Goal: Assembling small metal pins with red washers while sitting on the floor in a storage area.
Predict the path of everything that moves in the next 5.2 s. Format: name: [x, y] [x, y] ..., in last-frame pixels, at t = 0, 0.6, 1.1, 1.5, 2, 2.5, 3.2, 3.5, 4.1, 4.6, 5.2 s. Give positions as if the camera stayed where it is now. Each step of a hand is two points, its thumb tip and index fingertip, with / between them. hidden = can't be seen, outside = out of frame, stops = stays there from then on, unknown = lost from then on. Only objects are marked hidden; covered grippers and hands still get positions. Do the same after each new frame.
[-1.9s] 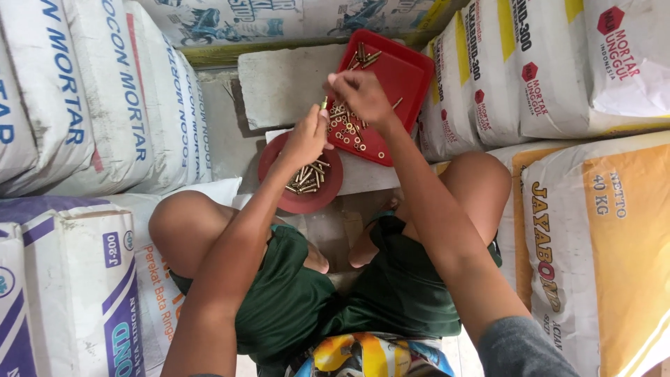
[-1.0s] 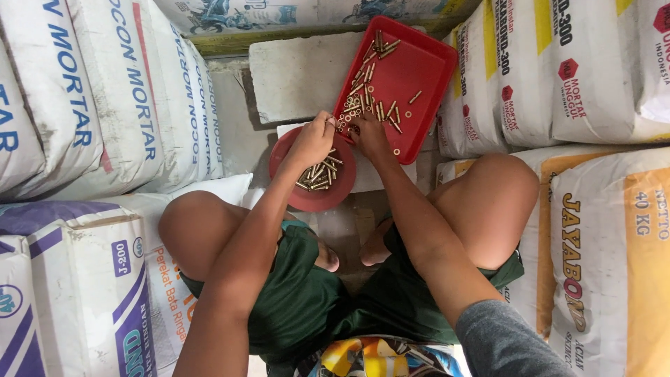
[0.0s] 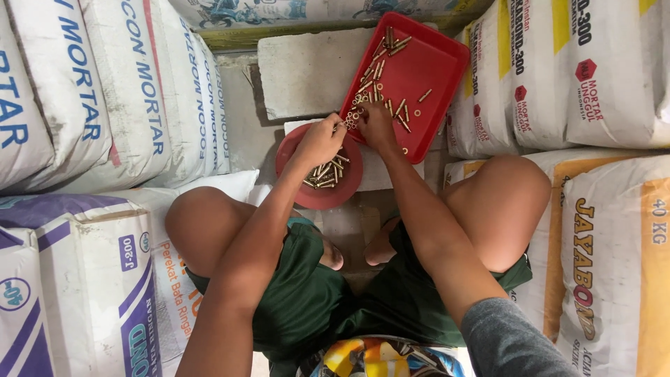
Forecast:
brass anchor bolt pin: [342, 124] [342, 121] [339, 111] [337, 112] [349, 133] [351, 134] [346, 135] [345, 132] [363, 114] stops
small brass nut: hidden hidden [361, 107] [388, 40] [363, 127] [360, 130] [352, 133] [354, 130] [377, 113] stops
left hand: [340, 126]/[344, 132] [342, 124]/[345, 130] [336, 113]/[343, 118] [329, 119]/[341, 102] [341, 132]/[344, 122] [347, 136]/[351, 124] [342, 133]/[338, 117] [338, 136]/[333, 114] [345, 122]/[356, 120] [342, 118]/[353, 113] [344, 117]/[355, 110]
right hand: [361, 121]/[358, 109] [358, 118]/[356, 112] [361, 111]/[362, 106] [395, 46]/[398, 41] [371, 133]/[366, 125] [364, 135]/[364, 121] [361, 140]/[358, 128] [363, 136]/[361, 125] [384, 119]/[383, 110] [380, 119]/[380, 103] [380, 114]/[389, 101]

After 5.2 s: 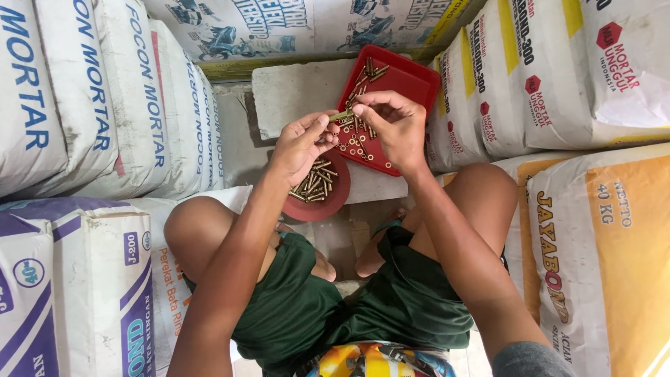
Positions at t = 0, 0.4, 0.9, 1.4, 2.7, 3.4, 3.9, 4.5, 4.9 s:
right hand: [355, 111]/[362, 99] [348, 111]/[353, 103] [345, 110]/[341, 101] [345, 112]/[344, 102] [345, 125]/[342, 120] [347, 124]/[344, 120] [355, 113]/[361, 130] [359, 125]/[357, 111] [354, 119]/[356, 105]

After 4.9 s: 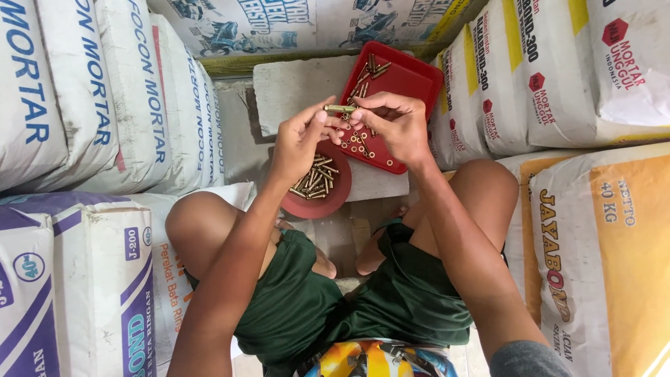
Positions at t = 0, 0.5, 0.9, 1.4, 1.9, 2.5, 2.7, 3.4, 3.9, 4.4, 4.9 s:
small brass nut: [353, 108] [351, 108] [351, 109] [352, 111] [349, 112] [351, 112] [353, 113] [351, 115] [351, 113] [348, 117] [345, 120]
left hand: [322, 115]/[334, 96] [323, 115]/[334, 107] [325, 114]/[334, 104] [324, 114]/[335, 105] [323, 115]/[334, 105] [326, 115]/[336, 105] [329, 116]/[338, 104] [328, 114]/[333, 108] [322, 111]/[337, 118] [322, 111]/[330, 131] [319, 117]/[327, 128]
right hand: [355, 115]/[356, 100] [354, 114]/[349, 98] [360, 115]/[358, 90] [354, 121]/[355, 110] [358, 108]/[354, 119] [353, 113]/[355, 123] [356, 113]/[353, 113] [349, 121]/[355, 114] [354, 121]/[354, 109] [349, 121]/[350, 113] [351, 121]/[346, 124]

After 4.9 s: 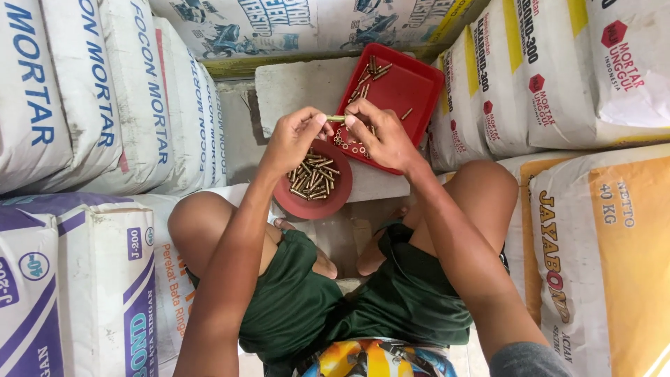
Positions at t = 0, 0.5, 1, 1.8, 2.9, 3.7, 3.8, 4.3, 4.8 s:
brass anchor bolt pin: hidden hidden hidden hidden [401, 119] [365, 68] [365, 69] [359, 101] [350, 99]
small metal washer: hidden hidden hidden hidden [360, 133] [355, 87] [354, 92] [353, 120] [349, 115]
left hand: [321, 116]/[329, 127] [319, 127]/[323, 138] [323, 130]/[326, 135] [307, 160]/[298, 138] [364, 145]/[362, 139] [350, 89]/[361, 92] [350, 101]/[359, 97] [352, 126]/[348, 118] [352, 117]/[352, 92]
right hand: [352, 120]/[347, 124] [346, 117]/[348, 137] [348, 119]/[358, 140] [343, 118]/[351, 123] [396, 110]/[393, 116] [364, 74]/[366, 52] [364, 76]/[367, 51] [362, 107]/[365, 81] [352, 108]/[352, 92]

